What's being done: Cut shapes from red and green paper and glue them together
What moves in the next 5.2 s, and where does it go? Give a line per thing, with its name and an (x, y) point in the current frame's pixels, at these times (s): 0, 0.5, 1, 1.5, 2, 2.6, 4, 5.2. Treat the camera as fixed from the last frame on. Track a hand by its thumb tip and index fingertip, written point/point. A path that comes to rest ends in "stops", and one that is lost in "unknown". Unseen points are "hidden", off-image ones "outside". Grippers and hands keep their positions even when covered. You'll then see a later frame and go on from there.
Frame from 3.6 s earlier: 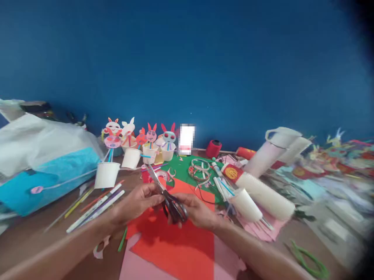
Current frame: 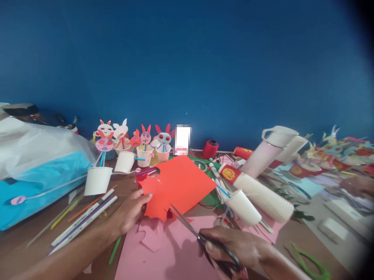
black-handled scissors: (200, 237) (194, 225) (191, 224) (191, 225) (187, 225) (185, 227) (186, 222) (147, 240)
large red paper sheet: (178, 187) (182, 186) (182, 186) (185, 186) (189, 187) (194, 189) (196, 196) (196, 197)
small irregular red paper piece: hidden hidden hidden hidden hidden hidden (161, 223) (155, 176)
left hand: (155, 193)/(159, 188) (161, 199)/(164, 196) (160, 200)/(162, 198) (164, 204)/(167, 205) (166, 208)/(161, 214) (169, 214)/(164, 228) (160, 209)/(157, 216) (149, 172)/(157, 175)
right hand: (204, 247)/(203, 256) (195, 234)/(193, 248) (190, 236)/(196, 252) (191, 235)/(194, 250) (190, 234)/(193, 251) (189, 237)/(192, 248) (187, 236)/(192, 244) (181, 206)/(178, 211)

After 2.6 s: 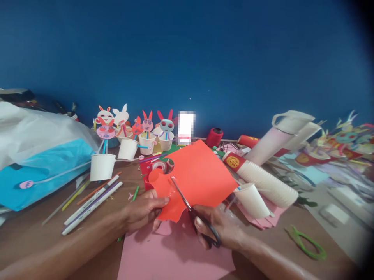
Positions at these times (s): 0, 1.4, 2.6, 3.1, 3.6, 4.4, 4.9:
black-handled scissors: (191, 211) (191, 207) (153, 223) stops
large red paper sheet: (198, 176) (200, 182) (200, 183) (201, 182) (199, 183) (194, 177) (194, 177)
small irregular red paper piece: hidden (166, 207) (158, 163) (177, 161) (172, 157) (162, 149) (149, 139)
left hand: (173, 199)/(168, 212) (164, 194)/(161, 200) (152, 159)/(160, 162) (174, 158)/(173, 163) unknown
right hand: (193, 219)/(196, 229) (191, 219)/(195, 226) (185, 192)/(182, 196) (179, 190)/(179, 190) (180, 188)/(178, 189) (195, 196)/(195, 204) (204, 243)/(198, 237)

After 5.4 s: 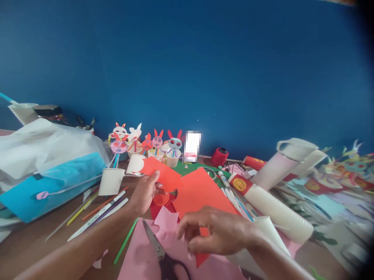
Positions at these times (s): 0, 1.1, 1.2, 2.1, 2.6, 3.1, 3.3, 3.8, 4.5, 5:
small irregular red paper piece: (161, 173) (163, 172) (165, 175) (184, 199) (181, 200) (175, 193) stops
left hand: (162, 171)/(162, 175) (162, 171)/(162, 175) (165, 173)/(166, 178) (182, 196)/(185, 197) (179, 199)/(179, 199) (175, 187)/(175, 184) (174, 189)/(176, 186) (180, 195)/(183, 196) stops
right hand: (193, 250)/(181, 249) (200, 210)/(193, 216) (200, 203)/(193, 207) (187, 194)/(188, 193) (185, 197)/(186, 197) (189, 188)/(186, 185) (184, 193)/(180, 199) (184, 191)/(182, 200) (184, 194)/(182, 201) (186, 195)/(184, 200)

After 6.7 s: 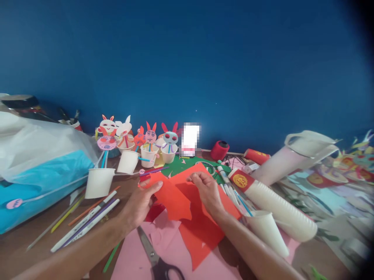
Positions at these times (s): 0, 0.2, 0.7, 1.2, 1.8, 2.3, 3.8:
small irregular red paper piece: (168, 195) (168, 196) (167, 193) (172, 199) (173, 203) (172, 203) (174, 196)
left hand: (164, 182)/(166, 176) (164, 184)/(166, 177) (164, 181)/(164, 175) (167, 185)/(168, 180) (169, 188)/(172, 182) (170, 188)/(172, 183) (173, 193)/(172, 199)
right hand: (194, 174)/(190, 180) (197, 172)/(192, 184) (202, 169)/(199, 167) (176, 190)/(174, 192) (179, 193)/(174, 186) (180, 194)/(174, 188) (180, 196)/(180, 194)

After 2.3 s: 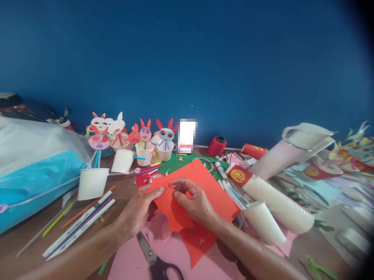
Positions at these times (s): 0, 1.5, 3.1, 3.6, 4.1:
small irregular red paper piece: (169, 201) (171, 194) (166, 198) (167, 198) (167, 194)
left hand: (166, 187)/(169, 181) (169, 191)/(168, 197) (169, 200)/(172, 194) (168, 199)/(173, 193) (166, 193)/(167, 199)
right hand: (178, 192)/(171, 186) (176, 194)/(178, 192) (170, 198)/(172, 200) (171, 197)/(173, 200) (175, 191)/(174, 190)

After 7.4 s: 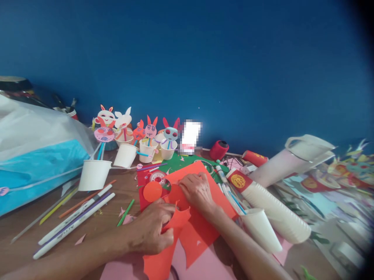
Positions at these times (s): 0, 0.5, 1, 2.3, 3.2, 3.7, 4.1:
small irregular red paper piece: (165, 239) (164, 239) (164, 240) (164, 239) (173, 194) (168, 177) (170, 171)
left hand: (168, 229)/(168, 235) (168, 226)/(169, 231) (167, 223)/(164, 227) (167, 222)/(163, 225) (170, 188)/(167, 196) (159, 172)/(161, 176) (167, 183)/(165, 183)
right hand: (182, 182)/(182, 185) (188, 176)/(187, 181) (216, 155)/(212, 157) (219, 158)/(220, 164) (199, 162)/(198, 170) (177, 176)/(179, 183) (176, 177)/(178, 182)

